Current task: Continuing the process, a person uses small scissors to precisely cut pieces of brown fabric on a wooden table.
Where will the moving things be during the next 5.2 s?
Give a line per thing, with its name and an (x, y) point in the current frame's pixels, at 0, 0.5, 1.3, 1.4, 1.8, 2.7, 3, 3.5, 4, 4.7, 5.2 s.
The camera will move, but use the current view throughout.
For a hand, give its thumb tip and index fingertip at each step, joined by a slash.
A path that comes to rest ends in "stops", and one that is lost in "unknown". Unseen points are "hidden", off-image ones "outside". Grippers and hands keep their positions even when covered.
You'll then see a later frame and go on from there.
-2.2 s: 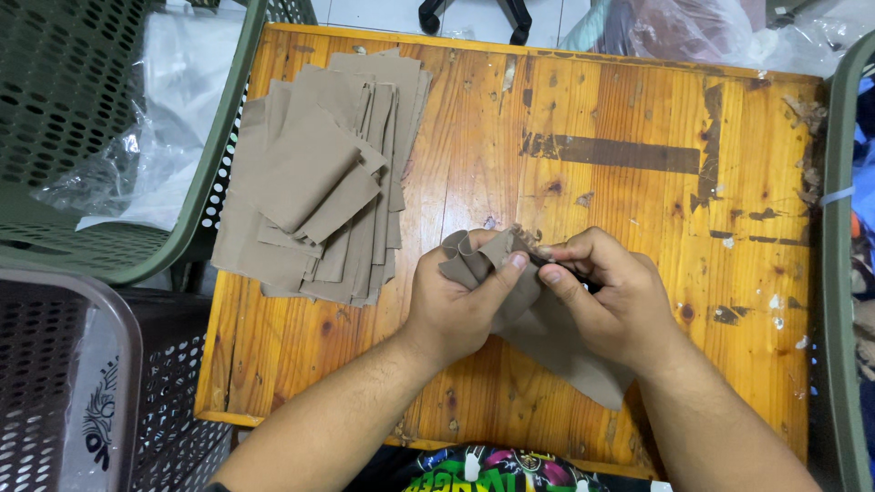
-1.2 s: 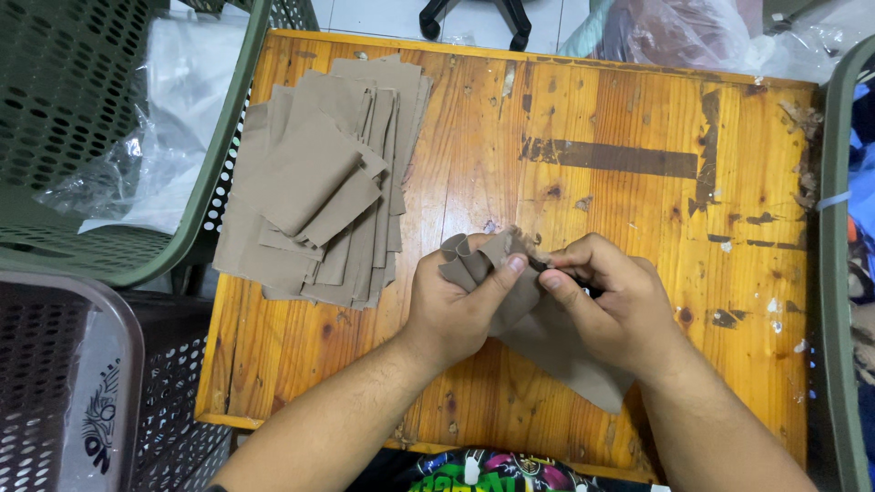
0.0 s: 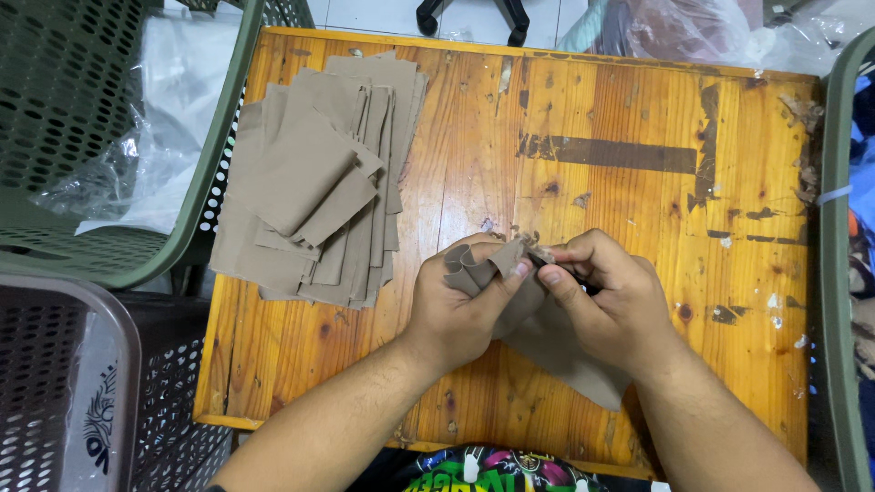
brown fabric piece: (503, 284) (504, 287) (509, 291) (509, 291) (512, 293) (525, 306) (520, 309) (521, 312) (509, 304) (514, 299) (520, 312)
small black scissors: (573, 276) (573, 278) (574, 279) (574, 279) (577, 278) (595, 262) (591, 262) (573, 246) (605, 246) (600, 251) (603, 224)
left hand: (524, 259)/(526, 269) (529, 257)/(532, 268) (533, 261)/(532, 271) (536, 260)/(535, 273) (535, 254)/(533, 277) (540, 280)/(530, 298) (523, 265)/(525, 206) (494, 233)/(508, 249) (473, 222)/(490, 239) (499, 232)/(489, 226) (523, 272)/(528, 265)
right hand: (554, 266)/(554, 261) (548, 264)/(549, 265) (550, 270)/(552, 266) (551, 273)/(555, 268) (557, 269)/(558, 267) (545, 270)/(547, 255) (541, 274)/(543, 270) (573, 249)/(538, 246) (566, 244)/(580, 201) (561, 259)/(563, 261) (575, 239)/(607, 183)

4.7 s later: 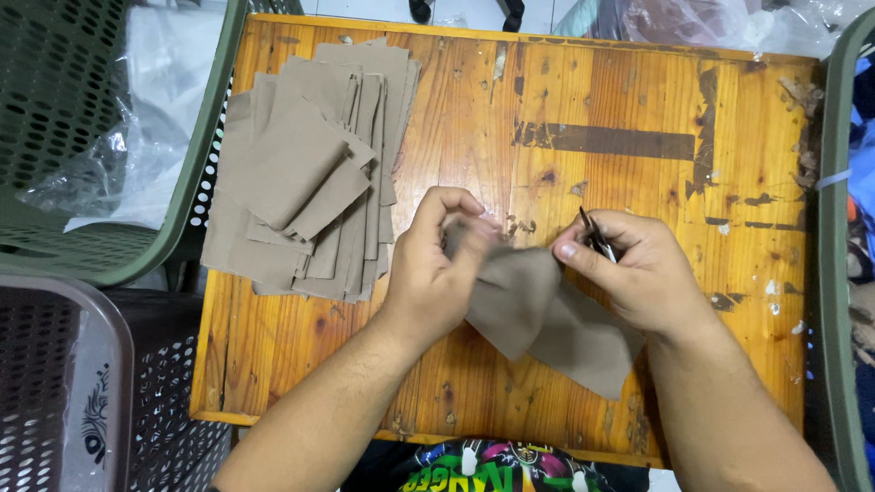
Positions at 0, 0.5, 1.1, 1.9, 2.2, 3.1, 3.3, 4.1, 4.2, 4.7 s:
brown fabric piece: (510, 290) (517, 303) (508, 296) (510, 297) (508, 299) (515, 311) (513, 313) (508, 306) (507, 309) (501, 313)
small black scissors: (597, 239) (601, 212) (567, 261) (568, 267) (563, 264) (550, 255) (546, 255) (532, 261) (530, 264) hidden
left hand: (494, 221)/(484, 216) (519, 261)/(524, 254) (515, 253)/(521, 248) (516, 256)/(520, 255) (517, 254)/(521, 252) (528, 263)/(529, 258) (515, 254)/(523, 264) (488, 222)/(501, 246) (489, 224)/(501, 247) (484, 226)/(494, 245)
right hand: (558, 248)/(560, 250) (572, 228)/(604, 170) (548, 262)/(535, 263) (544, 261)/(537, 269) (570, 222)/(555, 235) (562, 259)/(551, 250) (557, 258)/(541, 257) (539, 260)/(524, 275) (541, 259)/(520, 279) (530, 263)/(540, 307)

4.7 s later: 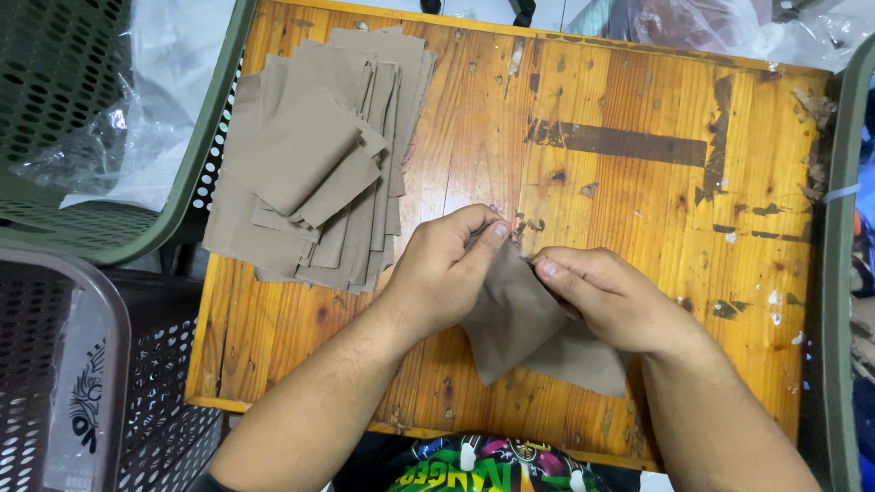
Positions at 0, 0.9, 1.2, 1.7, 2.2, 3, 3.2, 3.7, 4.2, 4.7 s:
left hand: (500, 221)/(507, 241) (500, 218)/(512, 236) (500, 214)/(515, 233) (520, 252)/(515, 196) (507, 241)/(511, 201) (511, 244)/(511, 213) (516, 248)/(517, 217) (518, 251)/(519, 218) (518, 248)/(519, 216) (503, 217)/(516, 247)
right hand: (542, 261)/(550, 306) (540, 262)/(535, 297) (541, 261)/(529, 292) (548, 258)/(530, 284) (553, 255)/(550, 285) (548, 259)/(556, 293) (548, 259)/(551, 293) (550, 259)/(545, 291) (548, 259)/(549, 290) (551, 255)/(550, 284)

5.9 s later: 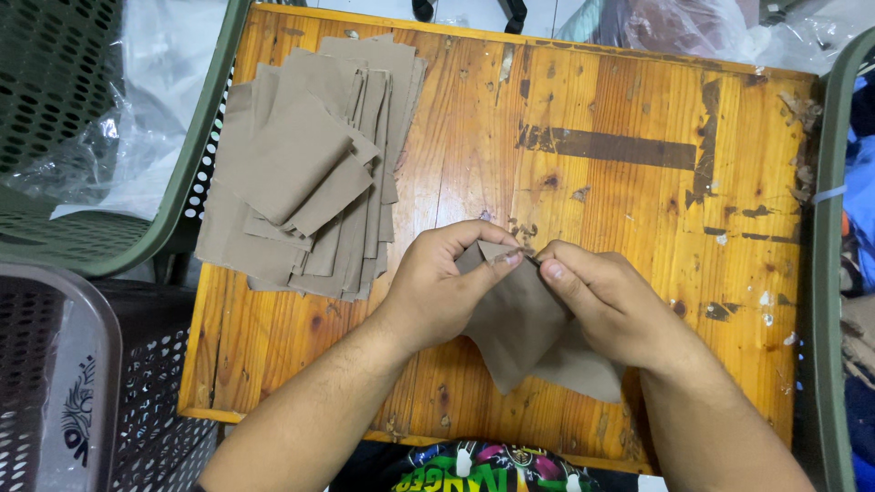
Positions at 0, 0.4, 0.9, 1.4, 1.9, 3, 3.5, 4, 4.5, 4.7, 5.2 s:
left hand: (513, 255)/(522, 243) (513, 252)/(523, 240) (513, 254)/(523, 242) (493, 237)/(511, 252) (504, 234)/(516, 270) (512, 242)/(522, 266) (517, 250)/(526, 271) (516, 250)/(527, 277) (521, 252)/(525, 282) (520, 257)/(521, 292) (518, 257)/(515, 294)

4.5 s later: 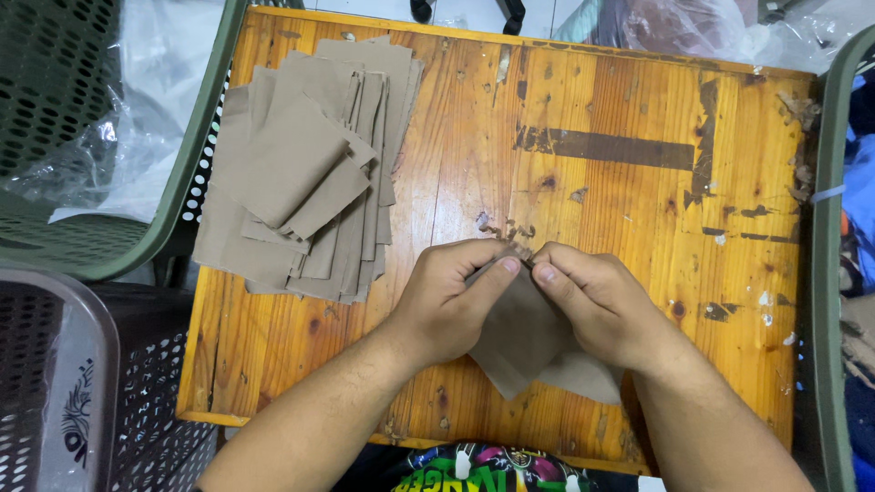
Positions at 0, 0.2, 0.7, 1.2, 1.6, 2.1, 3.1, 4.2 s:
left hand: (516, 254)/(521, 284) (516, 259)/(517, 294) (514, 259)/(511, 296) (512, 255)/(519, 288) (516, 256)/(520, 288) (513, 255)/(517, 294) (512, 260)/(506, 302) (518, 266)/(502, 309)

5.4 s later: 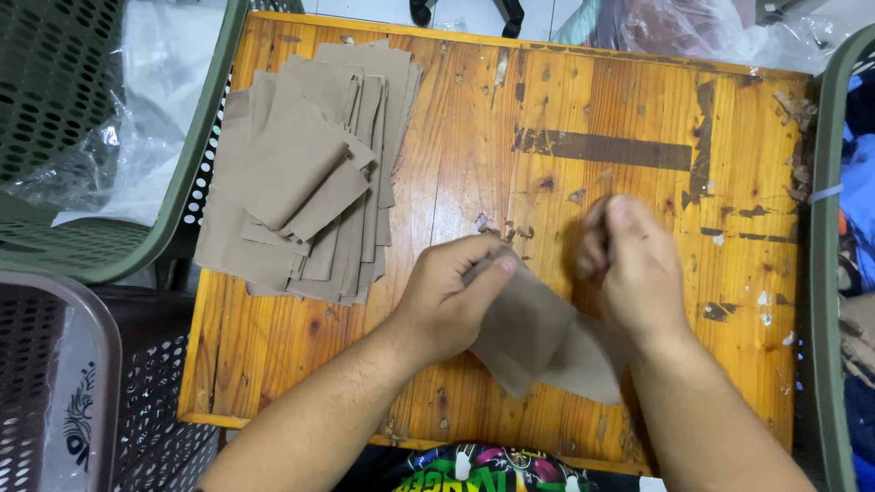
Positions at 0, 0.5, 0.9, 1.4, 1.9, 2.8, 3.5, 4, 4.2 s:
small black scissors: hidden (555, 251) (557, 267) (573, 246) (573, 246) (549, 268) (554, 259) (547, 263) (555, 245)
left hand: (512, 256)/(521, 279) (501, 246)/(514, 269) (507, 249)/(524, 261) (504, 250)/(519, 215) (503, 250)/(517, 224) (517, 254)/(521, 251) (532, 272)/(515, 234) (523, 263)/(517, 237) (503, 234)/(495, 220)
right hand: (621, 202)/(585, 222) (562, 263)/(548, 236) (543, 269)/(539, 246) (550, 253)/(592, 239) (552, 247)/(568, 236) (517, 283)/(565, 191) (530, 268)/(582, 179) (518, 268)/(571, 187) (530, 257)/(570, 173)

